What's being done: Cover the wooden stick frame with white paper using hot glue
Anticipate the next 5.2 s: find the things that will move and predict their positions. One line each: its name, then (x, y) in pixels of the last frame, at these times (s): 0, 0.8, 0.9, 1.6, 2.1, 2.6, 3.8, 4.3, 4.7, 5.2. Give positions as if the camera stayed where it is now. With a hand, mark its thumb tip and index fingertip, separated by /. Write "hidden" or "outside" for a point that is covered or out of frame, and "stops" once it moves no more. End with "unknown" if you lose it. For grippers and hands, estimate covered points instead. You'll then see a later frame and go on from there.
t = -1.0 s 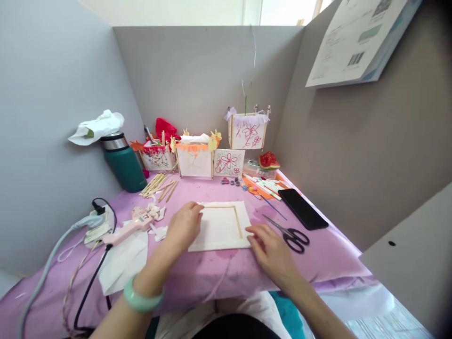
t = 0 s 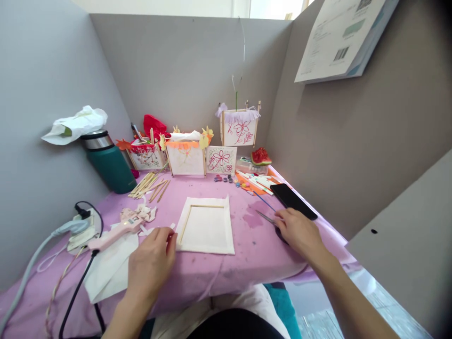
black-handled scissors: (277, 227) (275, 266) (275, 280) (258, 289) (251, 279) (251, 280) (272, 233) (281, 233) stops
left hand: (177, 236)/(176, 239) (227, 250)/(230, 255) (227, 250)/(230, 255) (228, 248)/(230, 253) (228, 248)/(229, 254) (227, 245)/(228, 252) (221, 259)/(232, 253) (193, 251)/(198, 250) (136, 268)/(138, 262) unknown
right hand: (275, 216)/(272, 217) (280, 269)/(272, 268) (277, 279)/(266, 283) (264, 282)/(242, 294) (258, 271)/(238, 282) (255, 271)/(239, 283) (280, 234)/(275, 234) (232, 261)/(226, 249) (245, 237)/(239, 233) (242, 242)/(239, 241)

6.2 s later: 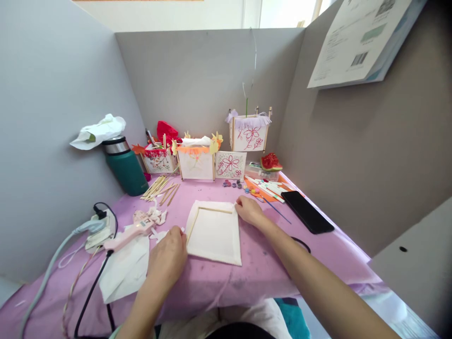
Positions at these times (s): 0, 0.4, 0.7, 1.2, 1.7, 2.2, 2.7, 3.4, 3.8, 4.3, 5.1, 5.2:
wooden stick frame with white paper: (214, 232) (216, 223) (224, 239) (223, 238) (216, 227) (214, 226) (215, 225) (219, 226) (219, 228) (214, 240) stops
black-handled scissors: (301, 244) (301, 244) (301, 244) (301, 244) (301, 244) (286, 242) (310, 263) (305, 288) (282, 298) (280, 321) (273, 314) (272, 314)
left hand: (181, 235)/(179, 240) (200, 190)/(199, 189) (210, 198)/(207, 191) (211, 211)/(207, 206) (195, 207)/(192, 205) (231, 245)/(237, 241) (238, 246)/(244, 243) (213, 256)/(218, 250) (185, 260)/(194, 257) (226, 274)/(232, 270) (242, 266)/(246, 263) (242, 265)/(247, 264)
right hand: (232, 203)/(235, 199) (253, 241)/(251, 226) (265, 256)/(261, 245) (246, 219)/(249, 214) (243, 200)/(239, 197) (296, 246)/(285, 244) (310, 272)/(309, 270) (294, 297)/(292, 279) (270, 301)/(266, 297) outside/(271, 334) (259, 310)/(260, 324) (258, 312)/(259, 324)

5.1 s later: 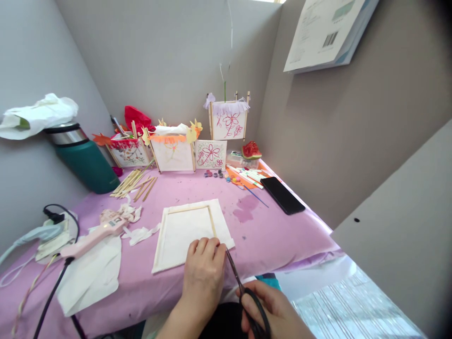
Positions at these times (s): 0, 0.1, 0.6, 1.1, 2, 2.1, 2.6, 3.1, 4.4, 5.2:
black-handled scissors: (245, 297) (245, 297) (242, 286) (242, 284) (242, 285) (242, 285) (243, 287) (236, 271) stops
left hand: (221, 253)/(226, 250) (222, 253)/(226, 251) (222, 253)/(228, 251) (221, 252)/(228, 251) (224, 252)/(229, 253) (224, 252)/(229, 253) (223, 252)/(228, 253) (224, 257)/(229, 258) (223, 261)/(229, 261) (220, 257)/(226, 252)
right hand: (235, 293)/(238, 305) (234, 295)/(237, 304) (232, 285)/(234, 293) (233, 284)/(235, 295) (229, 286)/(235, 291) (230, 286)/(236, 292) (233, 287)/(235, 296) (225, 271)/(232, 283) (223, 264)/(231, 278) (220, 266)/(229, 276)

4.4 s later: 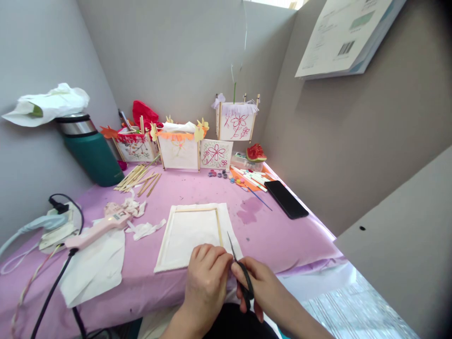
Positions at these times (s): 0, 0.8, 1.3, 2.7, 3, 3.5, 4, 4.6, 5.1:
wooden stick frame with white paper: (196, 235) (196, 235) (201, 238) (193, 224) stops
black-handled scissors: (239, 267) (239, 269) (239, 267) (231, 235) (231, 235) (230, 233) (230, 234) (229, 231) (229, 230)
left hand: (228, 261)/(234, 261) (225, 257)/(232, 252) (224, 207)/(222, 201) (216, 183)/(212, 187) stops
right hand: (228, 264)/(235, 278) (226, 266)/(233, 276) (227, 262)/(232, 274) (222, 236)/(228, 240) (223, 238)/(226, 239) (221, 239)/(225, 238) (222, 240)/(227, 239) (222, 236)/(225, 236) (222, 235)/(226, 235)

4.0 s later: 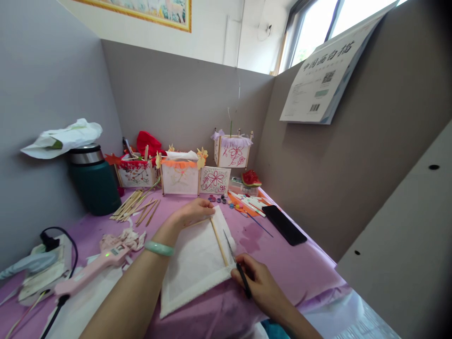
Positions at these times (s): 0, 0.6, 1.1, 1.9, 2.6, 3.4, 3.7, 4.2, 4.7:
black-handled scissors: (237, 266) (236, 262) (236, 261) (234, 259) (234, 257) (234, 253) (233, 252) (232, 249) (232, 248)
right hand: (230, 273)/(234, 272) (230, 269)/(232, 268) (230, 268)/(232, 267) (229, 265)/(230, 262) (229, 262)/(231, 259) (227, 257)/(229, 255) (228, 257)/(229, 254) (226, 250)/(226, 248) (225, 250)/(227, 248)

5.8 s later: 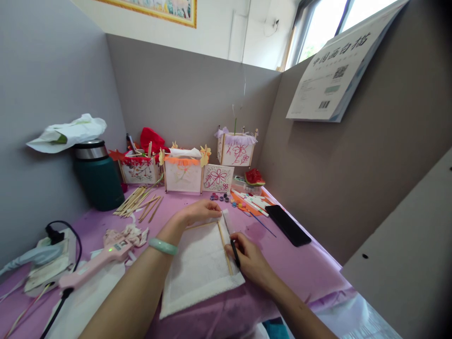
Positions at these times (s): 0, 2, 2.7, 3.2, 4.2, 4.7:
black-handled scissors: (233, 244) (272, 241) stops
left hand: (224, 214)/(219, 218) outside (84, 333)/outside (193, 304)/(194, 296) (174, 257)/(175, 256) (184, 233)/(180, 226)
right hand: (227, 245)/(227, 244) (246, 248)/(241, 248) (240, 252)/(237, 252) (213, 225)/(211, 222) (243, 241)/(244, 246) (223, 227)/(225, 224)

